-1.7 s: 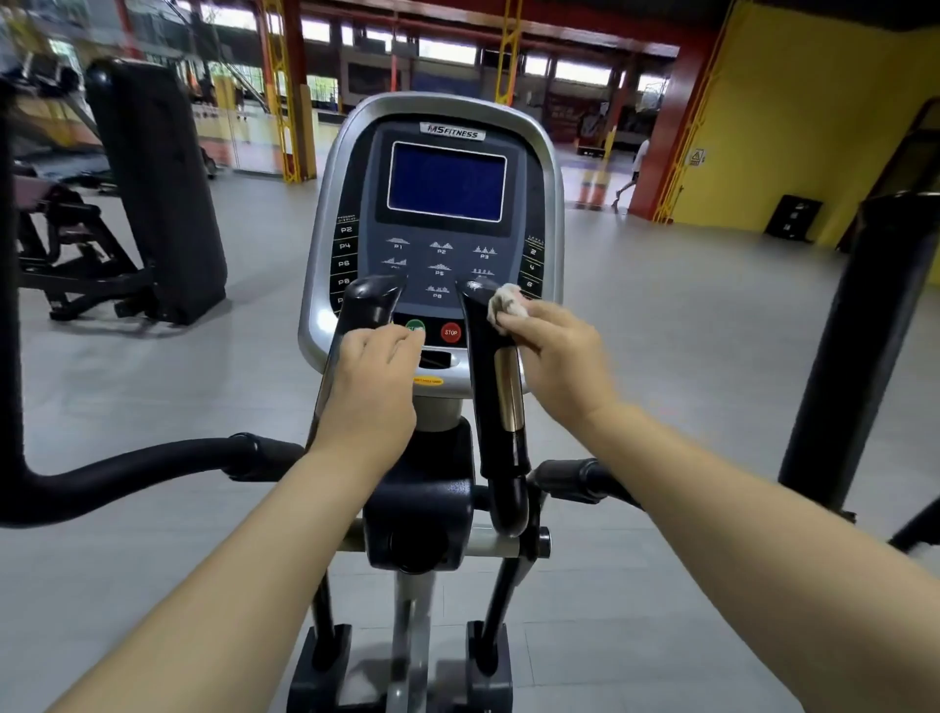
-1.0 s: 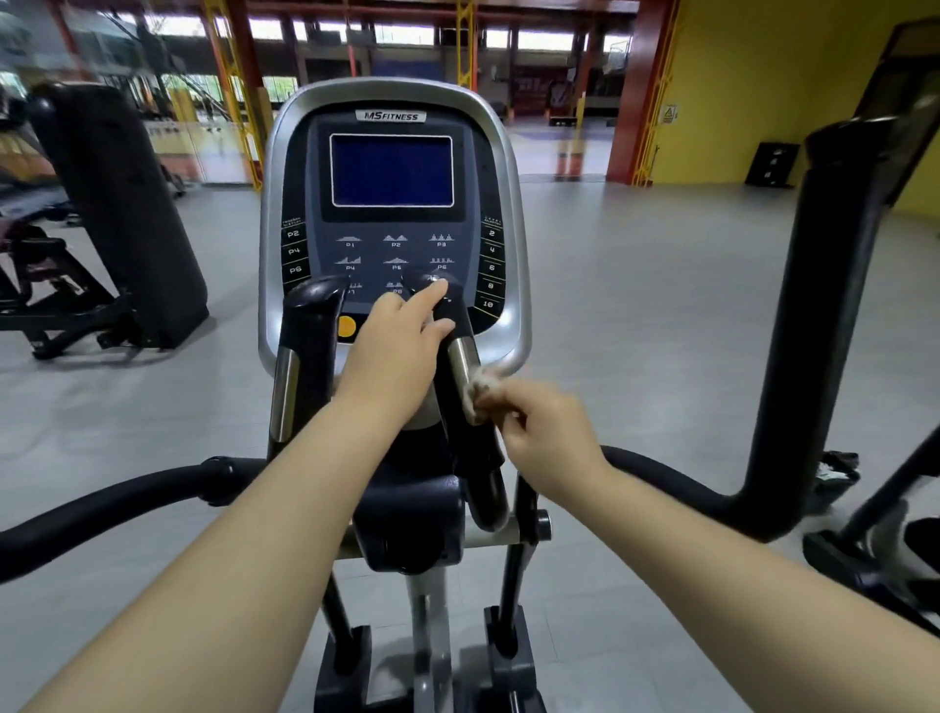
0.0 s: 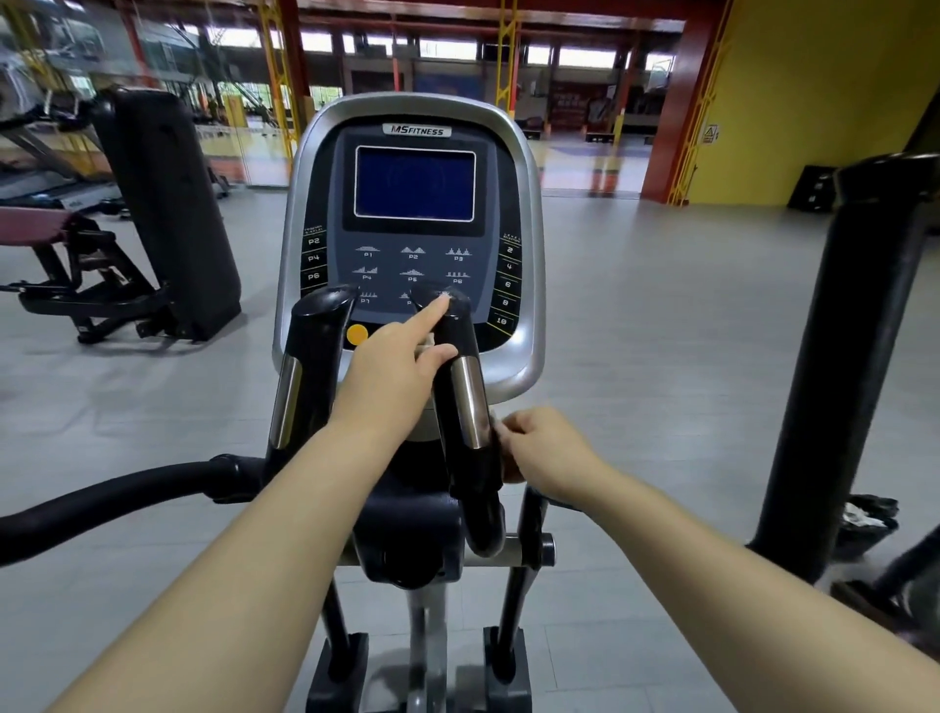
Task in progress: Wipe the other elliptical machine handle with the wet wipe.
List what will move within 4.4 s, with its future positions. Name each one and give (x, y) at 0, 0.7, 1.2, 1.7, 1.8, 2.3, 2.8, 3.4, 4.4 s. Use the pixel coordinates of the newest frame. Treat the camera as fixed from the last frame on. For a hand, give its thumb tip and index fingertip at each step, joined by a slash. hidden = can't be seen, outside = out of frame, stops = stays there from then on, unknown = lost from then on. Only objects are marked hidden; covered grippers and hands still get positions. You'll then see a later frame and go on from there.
crumpled white wet wipe: (496, 426) (495, 419) (495, 414) (399, 303) (398, 306) (393, 319) (388, 333) (278, 338) (273, 460)
small folded white wet wipe: (426, 347) (419, 347) (404, 371) (317, 356) (320, 358) (311, 360) (286, 383) (279, 388) (241, 478)
left hand: (448, 338)/(443, 281) (449, 341)/(426, 291) (424, 377)/(412, 333) (329, 369)/(303, 311) (324, 365)/(305, 312) (324, 367)/(300, 311) (311, 388)/(296, 364) (285, 395)/(301, 389) (262, 481)/(274, 458)
right hand: (489, 419)/(496, 459) (446, 269)/(425, 312) (470, 438)/(497, 444) (420, 306)/(399, 292) (400, 328)/(401, 323) (439, 490)/(454, 483) (405, 327)/(384, 326) (294, 328)/(282, 342) (287, 466)/(286, 454)

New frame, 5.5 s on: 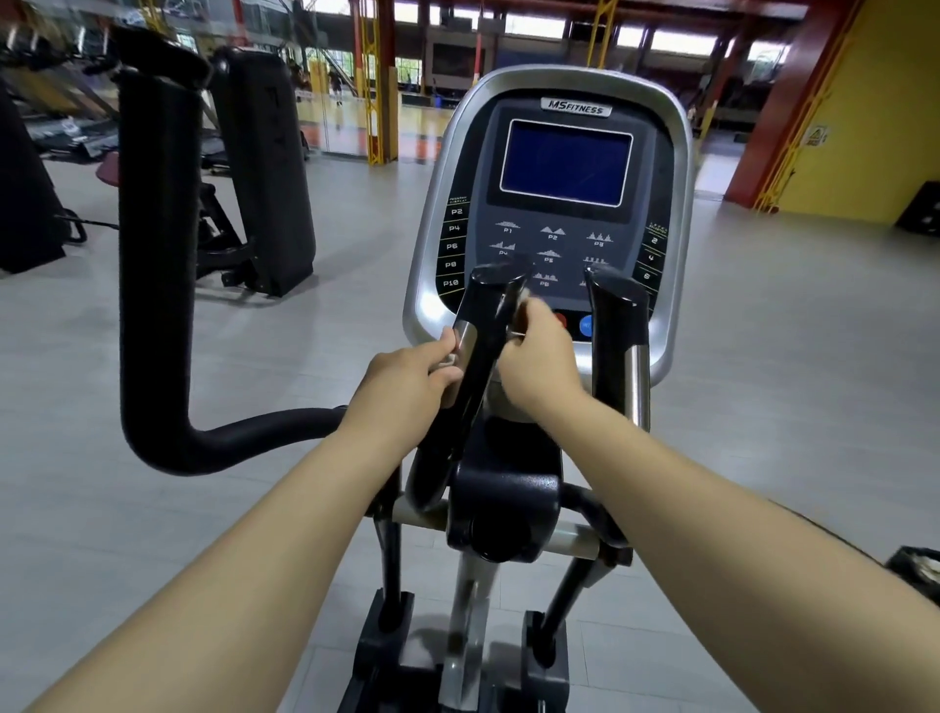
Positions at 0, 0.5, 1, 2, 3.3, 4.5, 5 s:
crumpled white wet wipe: (521, 306) (505, 377) hidden hidden hidden outside (96, 23)
small folded white wet wipe: (445, 360) (441, 384) hidden hidden (449, 364) (121, 203) (136, 219)
left hand: (451, 357)/(463, 326) (442, 380)/(459, 365) (268, 321)/(289, 313) (257, 336)/(301, 335) (458, 365)/(464, 321) (170, 209)/(122, 170) (181, 234)/(155, 182)
right hand: (513, 339)/(498, 309) (505, 394)/(490, 381) (494, 312)/(467, 314) (417, 426)/(424, 423) (490, 413)/(461, 401) (190, 13)/outside (101, 13)/(94, 32)

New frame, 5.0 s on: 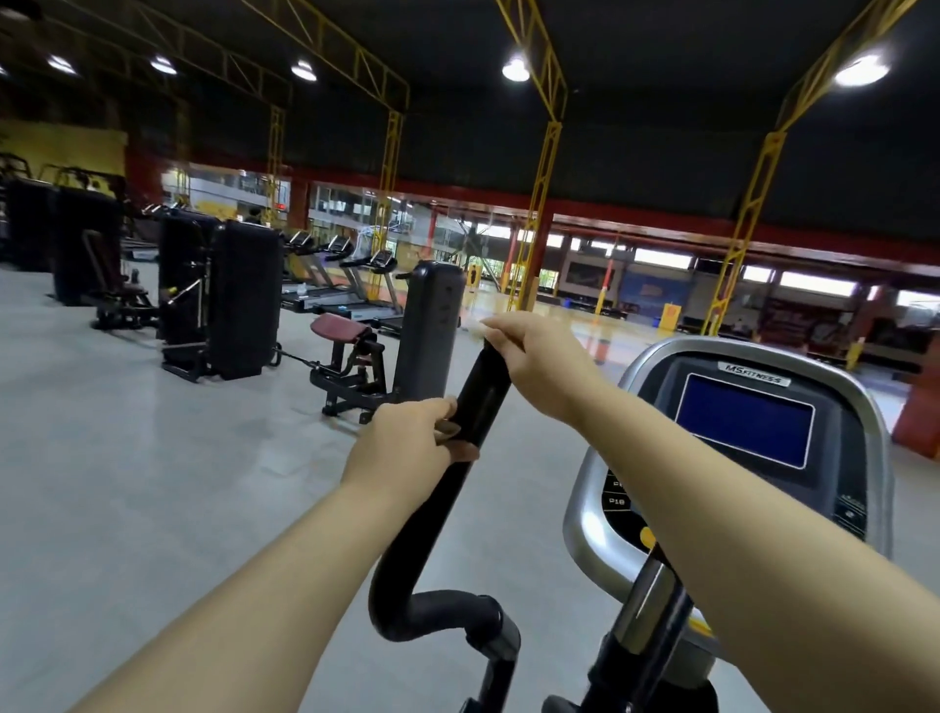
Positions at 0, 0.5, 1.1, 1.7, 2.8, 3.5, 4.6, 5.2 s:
crumpled white wet wipe: (479, 329) (525, 346) (445, 505) (409, 580) (484, 460) (520, 341) (442, 365) (411, 438)
small folded white wet wipe: (445, 431) (446, 435) hidden hidden (415, 466) (427, 450) (359, 493) hidden
left hand: (471, 447)/(461, 408) (473, 444)/(469, 403) (418, 495)/(452, 469) (402, 516)/(435, 502) (447, 460)/(442, 425) (455, 454)/(450, 438) (371, 499)/(370, 493) (318, 546)/(312, 544)
right hand: (488, 328)/(472, 330) (537, 342)/(527, 306) (430, 548)/(454, 529) (415, 605)/(408, 613) (476, 468)/(473, 454) (528, 372)/(508, 336) (477, 384)/(470, 381) (395, 502)/(402, 491)

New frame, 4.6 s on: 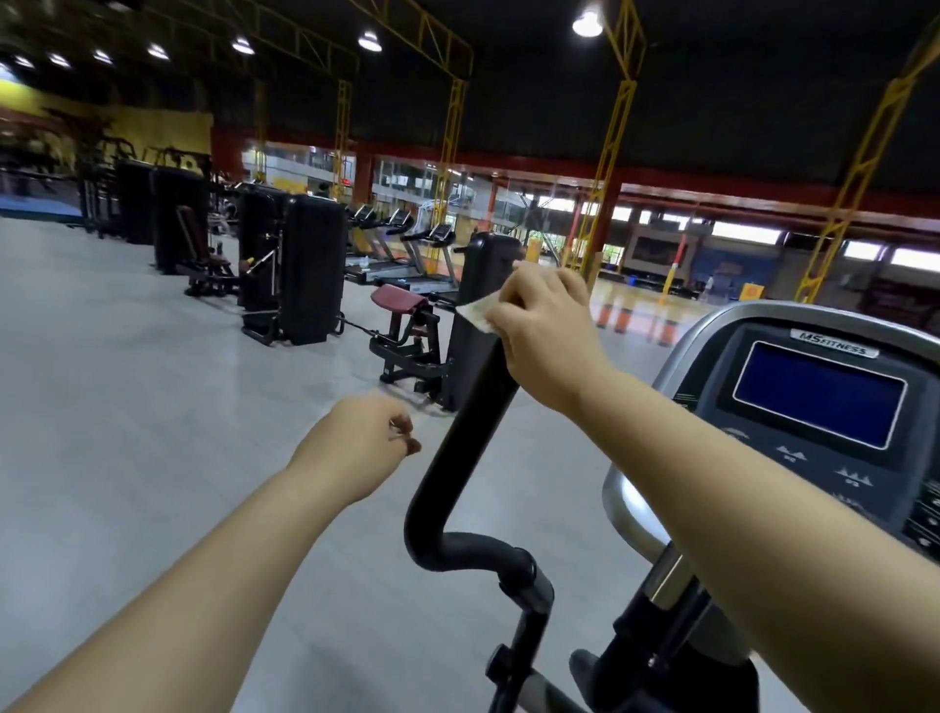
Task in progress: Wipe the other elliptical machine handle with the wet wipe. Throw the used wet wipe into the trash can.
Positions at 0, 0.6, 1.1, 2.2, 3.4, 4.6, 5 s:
crumpled white wet wipe: (480, 312) (448, 381) (420, 440) (486, 470) (481, 523) outside outside
small folded white wet wipe: (398, 431) hidden hidden (453, 407) (429, 480) outside outside
left hand: (409, 437)/(408, 432) (361, 475)/(356, 473) (383, 455)/(379, 452) (482, 401)/(475, 375) (441, 479)/(445, 428) outside outside
right hand: (515, 332)/(508, 328) (431, 441)/(438, 433) (442, 462)/(428, 463) (496, 410)/(448, 437) (495, 532)/(480, 534) outside outside

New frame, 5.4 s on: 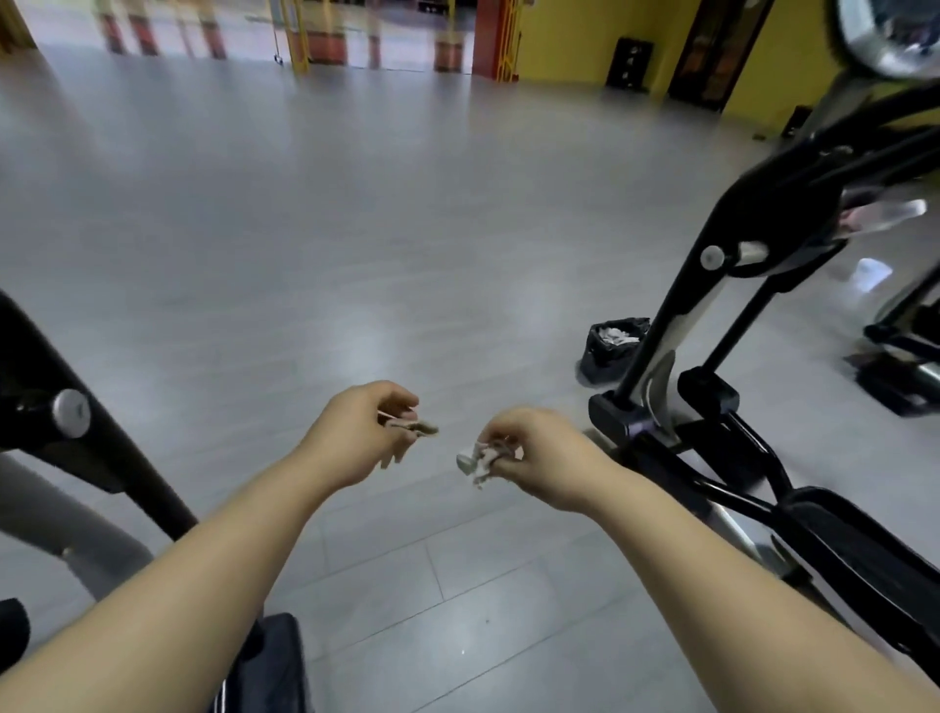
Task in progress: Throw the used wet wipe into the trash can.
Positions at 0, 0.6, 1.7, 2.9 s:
crumpled white wet wipe: (477, 462) (500, 314) (605, 233) (642, 232)
small folded white wet wipe: (411, 426) (483, 304) hidden hidden
left hand: (406, 434)/(416, 406) (490, 293)/(493, 294) (561, 213)/(556, 216) (620, 204)/(615, 206)
right hand: (489, 456)/(477, 450) (511, 311)/(504, 306) (615, 236)/(611, 235) (651, 236)/(650, 235)

